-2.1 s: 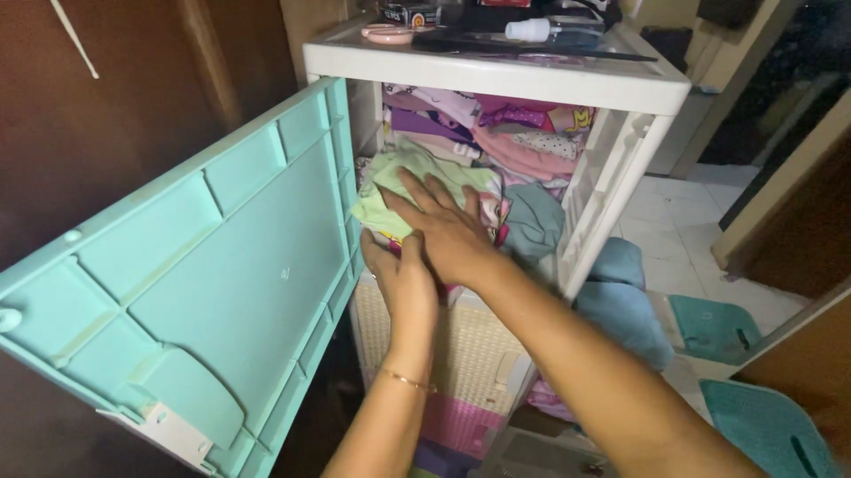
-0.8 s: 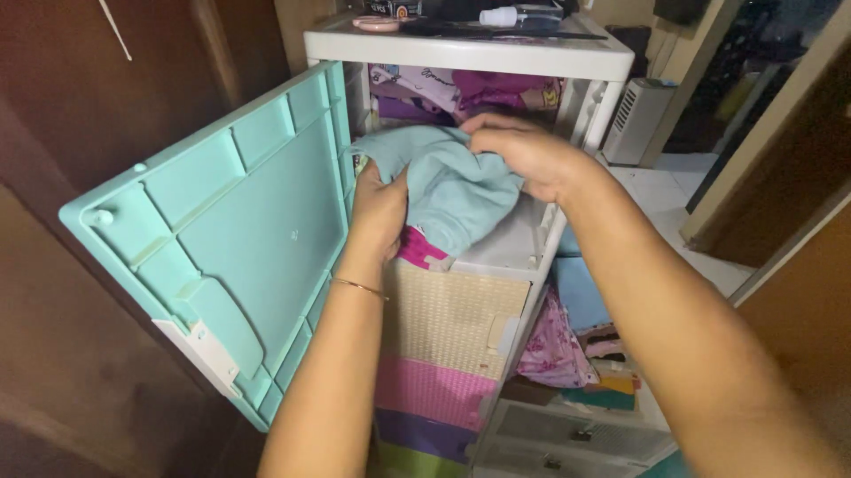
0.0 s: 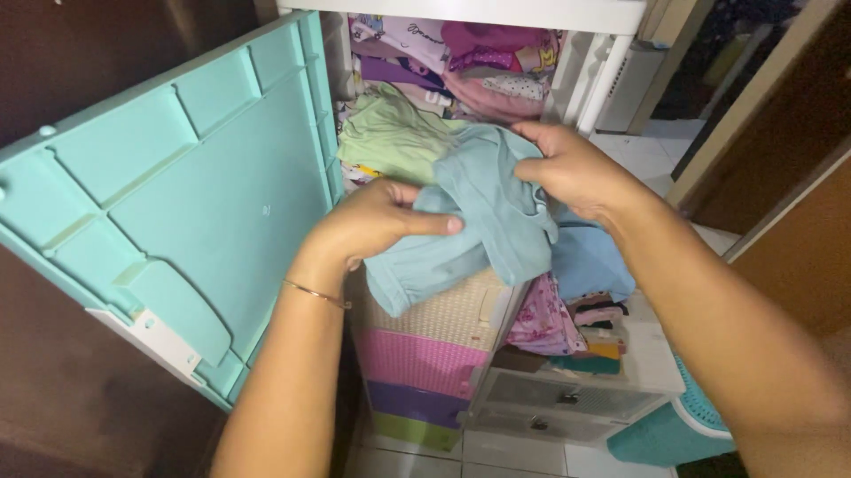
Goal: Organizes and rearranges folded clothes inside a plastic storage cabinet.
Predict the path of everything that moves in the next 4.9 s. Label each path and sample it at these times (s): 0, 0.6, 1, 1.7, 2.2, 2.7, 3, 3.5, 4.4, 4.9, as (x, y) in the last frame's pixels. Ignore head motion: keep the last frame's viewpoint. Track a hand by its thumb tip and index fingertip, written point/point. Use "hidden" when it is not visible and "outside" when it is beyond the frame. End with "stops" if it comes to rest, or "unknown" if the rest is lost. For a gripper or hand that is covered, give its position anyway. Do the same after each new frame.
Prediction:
gray-teal garment: (472, 212) (423, 303) (425, 253) (416, 366) (433, 305) (432, 282) (426, 289) (421, 297) (550, 291) (560, 237)
left hand: (455, 222)/(426, 223) (443, 246)/(426, 250) (359, 183)/(398, 171) (391, 250)/(379, 240) (419, 250)/(405, 242) (439, 236)/(421, 234) (432, 246)/(426, 208) (382, 286)/(460, 320) (453, 332)/(474, 341) (461, 343)/(477, 347)
right hand: (511, 175)/(488, 147) (452, 251)/(423, 211) (473, 184)/(450, 186) (418, 361)/(414, 286) (443, 278)/(437, 257) (445, 209)/(450, 194) (438, 237)/(430, 174) (401, 277)/(425, 256) (593, 285)/(566, 271) (562, 292)/(570, 280)

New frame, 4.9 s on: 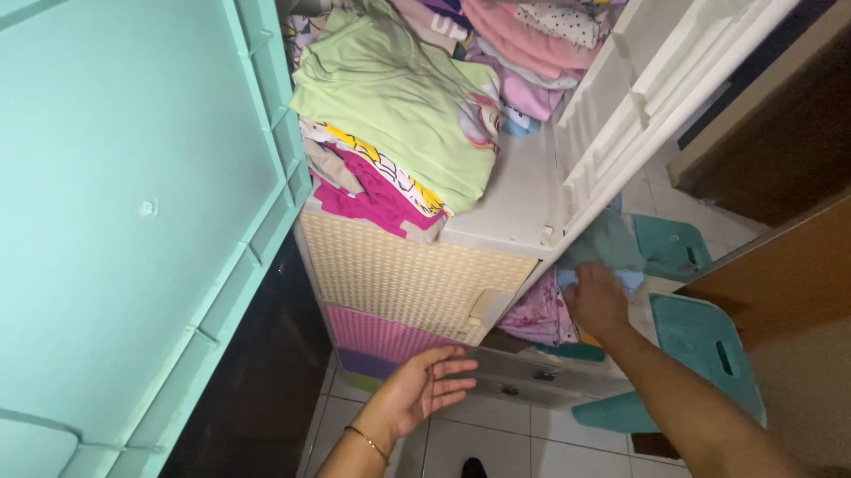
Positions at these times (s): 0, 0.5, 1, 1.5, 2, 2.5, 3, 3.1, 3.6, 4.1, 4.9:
pink princess-print garment: (537, 312) (524, 319) (588, 290) (627, 434) (339, 399) (403, 151) (402, 54) (389, 68) (395, 43) (444, 189) (444, 189)
purple Frozen-print garment: hidden hidden (594, 335) outside outside (426, 418) (363, 353) (358, 350) (352, 361) (374, 379) (364, 356)
pink bunny-print garment: hidden hidden (586, 354) hidden hidden hidden hidden hidden hidden outside outside
left hand: (445, 350)/(464, 353) (413, 348)/(434, 347) (486, 342)/(503, 365) (561, 423)/(618, 398) (342, 443)/(399, 381) (362, 422)/(405, 353) (275, 380)/(317, 316) (272, 378)/(309, 312) (258, 386)/(299, 314) (227, 391)/(307, 306) (327, 419)/(332, 314)
right hand: (568, 288)/(580, 274) (512, 304)/(542, 300) (603, 297)/(599, 301) (707, 464)/(654, 430) (492, 408)/(473, 384) (539, 102)/(490, 77) (474, 50)/(457, 41) (456, 70)/(444, 67) (470, 42)/outside (458, 148)/(475, 136) (470, 344)/(425, 310)

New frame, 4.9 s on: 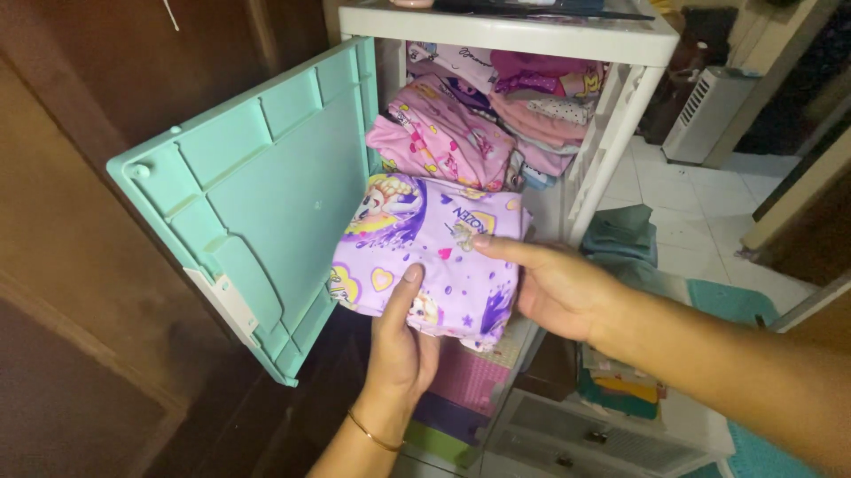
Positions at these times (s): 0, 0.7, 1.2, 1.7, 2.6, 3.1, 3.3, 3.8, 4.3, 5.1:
folded clothes stack with pale green shirt: (513, 173) (513, 173) (513, 173) (513, 173) (513, 173) (513, 173) (513, 173) (513, 173) (478, 186) (469, 194)
pink princess-print garment: (445, 138) (445, 138) (445, 138) (445, 138) (445, 138) (445, 138) (445, 138) (445, 138) (480, 147) (473, 156)
purple Frozen-print garment: (432, 255) (455, 123) (442, 125) (476, 162) (476, 162) (476, 162) (476, 162) (476, 162) (405, 123) (468, 143)
pink bunny-print garment: (472, 340) (437, 284) (424, 279) (434, 264) (475, 219) (453, 93) (442, 115) (444, 105) (433, 91) (433, 99)
left hand: (415, 275)/(416, 241) (417, 280)/(433, 251) (405, 268)/(411, 239) (403, 249)/(402, 213) (441, 216)/(452, 198) (452, 97)/(437, 75) (455, 145)/(427, 145) (451, 137)/(421, 93) (495, 205)/(473, 114) (496, 176)/(461, 125)
right hand: (483, 239)/(463, 237) (520, 119)/(491, 95) (467, 124)/(458, 124) (508, 120)/(503, 114) (501, 203)/(478, 185) (506, 87)/(522, 73) (482, 105)/(507, 82) (513, 103)/(524, 99) (518, 131)/(508, 115) (509, 167)/(510, 159)

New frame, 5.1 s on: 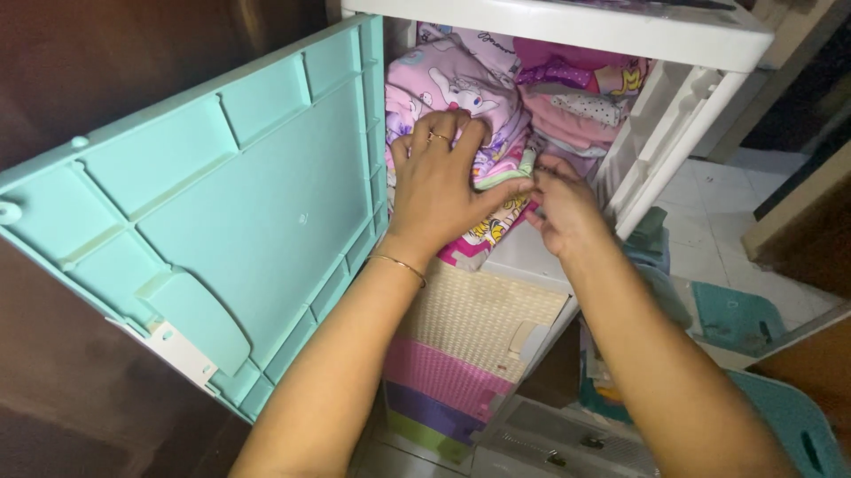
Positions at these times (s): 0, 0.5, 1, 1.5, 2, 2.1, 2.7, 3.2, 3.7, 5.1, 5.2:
folded clothes stack with pale green shirt: (492, 215) (493, 213) (485, 215) (494, 191) (489, 195) (487, 195) (486, 202) (490, 212) (472, 209) stops
pink princess-print garment: (497, 165) (513, 143) (499, 164) (487, 128) (476, 110) (477, 107) (477, 145) (500, 172) (471, 172) (461, 167) (458, 171)
purple Frozen-print garment: (492, 149) (502, 124) (498, 126) (481, 117) (465, 118) (465, 117) (485, 132) (500, 151) (472, 154) (447, 139) (446, 138)
pink bunny-print garment: (452, 93) (459, 79) (470, 80) (460, 72) (460, 62) (459, 59) (467, 80) (469, 93) (476, 103) (425, 100) (443, 90)
left hand: (524, 191)/(485, 127) (498, 154)/(488, 100) (485, 110)/(463, 95) (496, 156)/(473, 97) (487, 130)/(462, 90) (486, 130)/(461, 89) (487, 169)/(478, 111) (481, 224)/(479, 134) (483, 294)/(475, 252) (429, 224)/(423, 217) (421, 209)/(414, 191)
right hand: (532, 171)/(533, 161) (527, 180)/(530, 164) (526, 173)/(529, 166) (546, 155)/(543, 138) (520, 195)/(533, 180) (518, 187)/(523, 185) (506, 193)/(508, 189) (532, 176)/(523, 181) (552, 140)/(507, 150) (421, 119)/(417, 56) (438, 73)/(419, 46)

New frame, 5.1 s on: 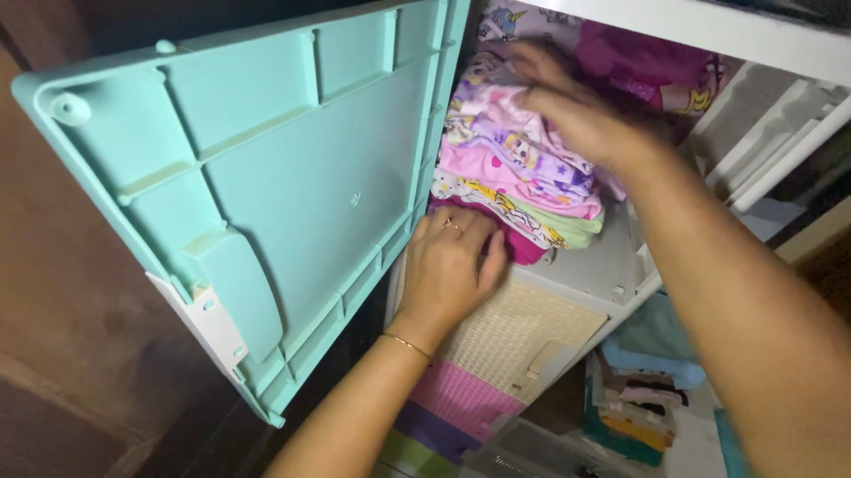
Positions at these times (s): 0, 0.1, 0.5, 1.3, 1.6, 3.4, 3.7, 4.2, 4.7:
purple Frozen-print garment: (521, 150) (519, 149) (519, 180) (546, 197) stops
pink bunny-print garment: (503, 106) (522, 98) (476, 133) (509, 103) (488, 110) (548, 148) stops
beige woven cabinet door: (512, 335) (512, 335) (512, 335) (512, 335) (479, 323) (388, 390) stops
left hand: (497, 240)/(490, 231) (494, 222)/(488, 202) (476, 210)/(470, 208) (550, 375)/(541, 357) (569, 407)/(549, 371) unknown
right hand: (504, 125)/(502, 59) (529, 79)/(506, 49) (469, 127)/(456, 104) (480, 146)/(470, 102) (461, 152)/(444, 109) (536, 385)/(526, 355) (545, 367)/(527, 303) (554, 284)/(564, 270) (556, 278)/(549, 280)

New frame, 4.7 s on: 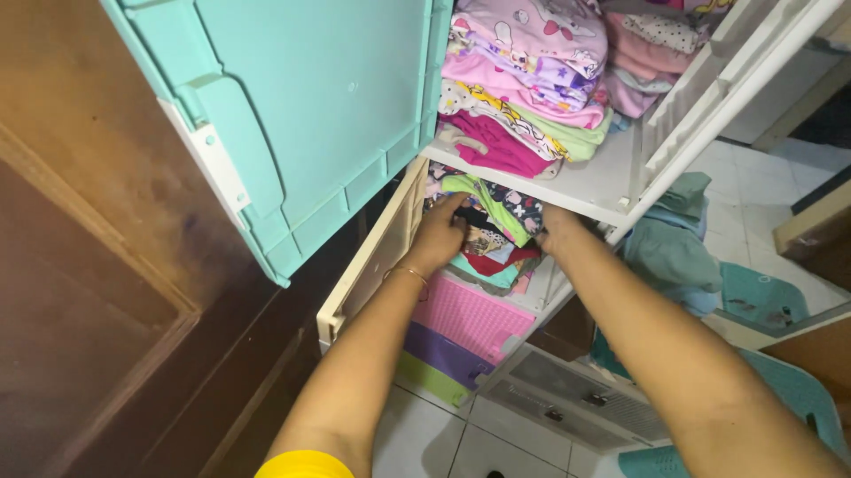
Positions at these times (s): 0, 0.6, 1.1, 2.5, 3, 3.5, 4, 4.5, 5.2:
navy floral and lime green clothes bundle: (495, 206) (470, 186) (480, 200) (485, 214) (490, 213) (472, 206) (456, 220) (444, 227) (452, 239)
left hand: (460, 223)/(469, 195) (482, 242)/(480, 199) (472, 224)/(467, 215) (462, 210)/(476, 209) (472, 200)/(480, 194) (448, 198)/(463, 194) (436, 198)/(463, 204) (442, 230)/(456, 231) (434, 244)/(458, 233)
right hand: (544, 178)/(538, 183) (556, 169)/(540, 162) (519, 180)/(507, 180) (528, 225)/(545, 207) (524, 215)/(550, 199) (491, 269)/(481, 225) (496, 237)/(487, 226) (475, 255)/(475, 219) (490, 194)/(481, 179)

